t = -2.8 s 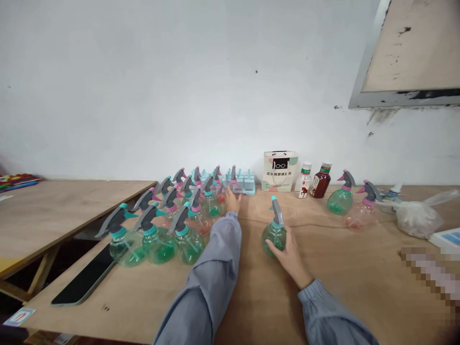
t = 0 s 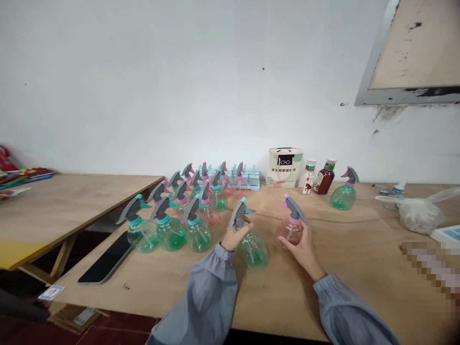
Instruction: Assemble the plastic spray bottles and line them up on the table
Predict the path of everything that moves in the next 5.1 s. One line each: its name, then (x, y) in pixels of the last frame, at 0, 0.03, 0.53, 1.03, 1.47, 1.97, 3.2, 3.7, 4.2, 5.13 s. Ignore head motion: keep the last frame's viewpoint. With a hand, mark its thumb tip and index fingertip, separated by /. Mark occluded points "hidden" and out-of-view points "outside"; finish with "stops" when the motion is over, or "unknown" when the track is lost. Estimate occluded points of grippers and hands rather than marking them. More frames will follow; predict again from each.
green spray bottle with teal collar: (250, 241) (250, 242) (249, 244) (250, 246) (250, 245) hidden (236, 193) (238, 198) stops
pink spray bottle with grey head: (293, 227) (292, 227) (291, 228) (291, 228) (291, 228) (291, 228) (290, 230) (271, 235) (252, 237) (250, 238)
green spray bottle with pink collar: (344, 194) (344, 194) (344, 194) (344, 194) (344, 194) (344, 194) (344, 194) (344, 194) (344, 194) (299, 231)
right hand: (281, 236)/(296, 220) (281, 236)/(296, 220) (280, 236)/(295, 221) (280, 236)/(296, 220) (280, 236)/(295, 220) (280, 236)/(295, 220) (281, 237)/(293, 221) (268, 248)/(275, 229) (338, 190)/(361, 192) (290, 240)/(306, 229)

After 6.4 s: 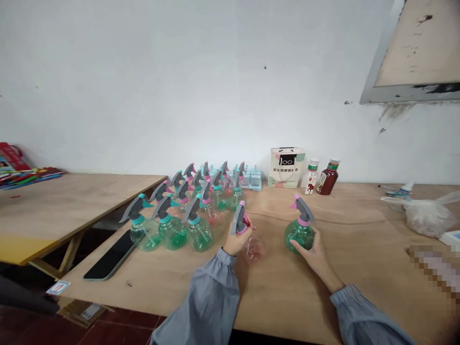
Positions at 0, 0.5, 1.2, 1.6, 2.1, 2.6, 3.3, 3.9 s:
pink spray bottle with grey head: (251, 241) (245, 236) (234, 221) stops
green spray bottle with pink collar: (299, 232) (300, 233) (298, 235) (286, 235) (278, 246) (274, 245) (269, 243) (307, 226)
left hand: (256, 226)/(253, 222) (245, 221)/(244, 220) (239, 206)/(237, 202) (243, 219)/(228, 206) (242, 221)/(230, 211) stops
right hand: (292, 239)/(306, 227) (292, 240)/(306, 227) (292, 218)/(294, 200) (287, 208)/(279, 203) (280, 216)/(273, 215) unknown

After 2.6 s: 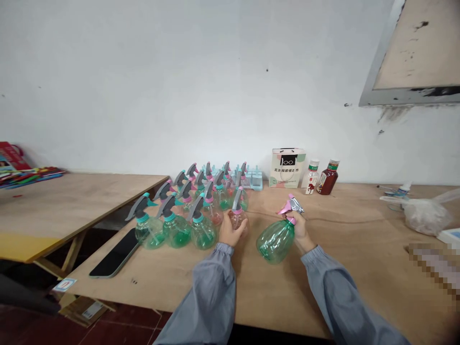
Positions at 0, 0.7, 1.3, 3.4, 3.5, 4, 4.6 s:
pink spray bottle with grey head: (236, 218) (238, 216) (238, 216) (242, 219) (249, 222) (274, 234) (276, 236)
green spray bottle with pink collar: (279, 240) (273, 238) (309, 223) (344, 193) stops
left hand: (245, 220)/(233, 210) (245, 220)/(233, 210) (245, 220)/(234, 210) (250, 223)/(240, 213) (256, 228)/(246, 214) (250, 216)/(243, 202) (244, 197)/(236, 190)

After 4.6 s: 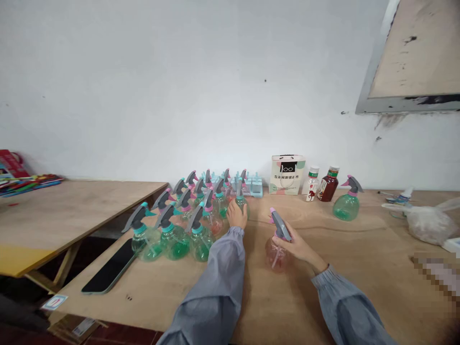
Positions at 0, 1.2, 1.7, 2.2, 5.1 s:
green spray bottle with teal collar: (240, 202) (246, 222) stops
pink spray bottle with grey head: (277, 247) (285, 255) (277, 257) (277, 258) (372, 218)
left hand: (244, 205)/(236, 198) (255, 230)/(239, 214) stops
right hand: (274, 238)/(271, 213) (292, 212)/(282, 215) (283, 219)/(275, 220) (284, 221)/(274, 220) (354, 223)/(378, 221)

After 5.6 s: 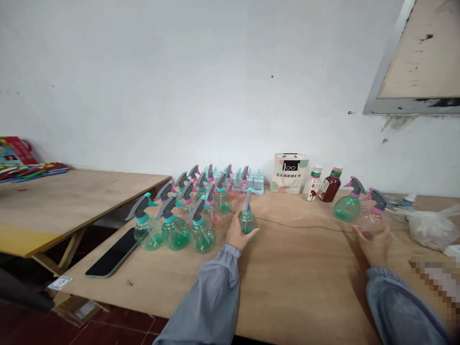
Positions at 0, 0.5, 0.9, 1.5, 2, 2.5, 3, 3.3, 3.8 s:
green spray bottle with teal collar: (247, 218) (264, 233) (278, 245) (283, 246) (284, 244) (279, 252) (277, 250) stops
pink spray bottle with grey head: (244, 185) (244, 185) (244, 185) (244, 184) (245, 219) (243, 223) stops
left hand: (256, 230)/(241, 211) (263, 235)/(257, 221) (272, 242)/(267, 226) (252, 189)/(241, 180) (253, 227)/(243, 213) (253, 234)/(242, 218) stops

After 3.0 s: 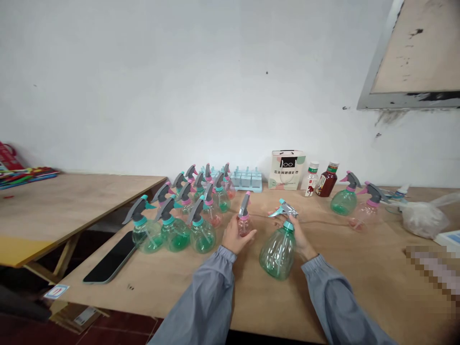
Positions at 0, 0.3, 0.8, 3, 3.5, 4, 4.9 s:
green spray bottle with teal collar: (279, 246) (278, 245) (279, 243) hidden (393, 234) stops
pink spray bottle with grey head: (244, 221) (244, 222) (245, 221) (246, 223) (267, 235) (278, 240) (282, 246)
green spray bottle with teal collar: (201, 234) (201, 234) (201, 234) (201, 234) (201, 234) (201, 234) (242, 220)
left hand: (253, 231)/(242, 216) (254, 231)/(242, 216) (253, 231)/(242, 216) (254, 232)/(244, 216) (267, 243)/(263, 220) (187, 225)/(173, 222) (251, 229)/(234, 214)

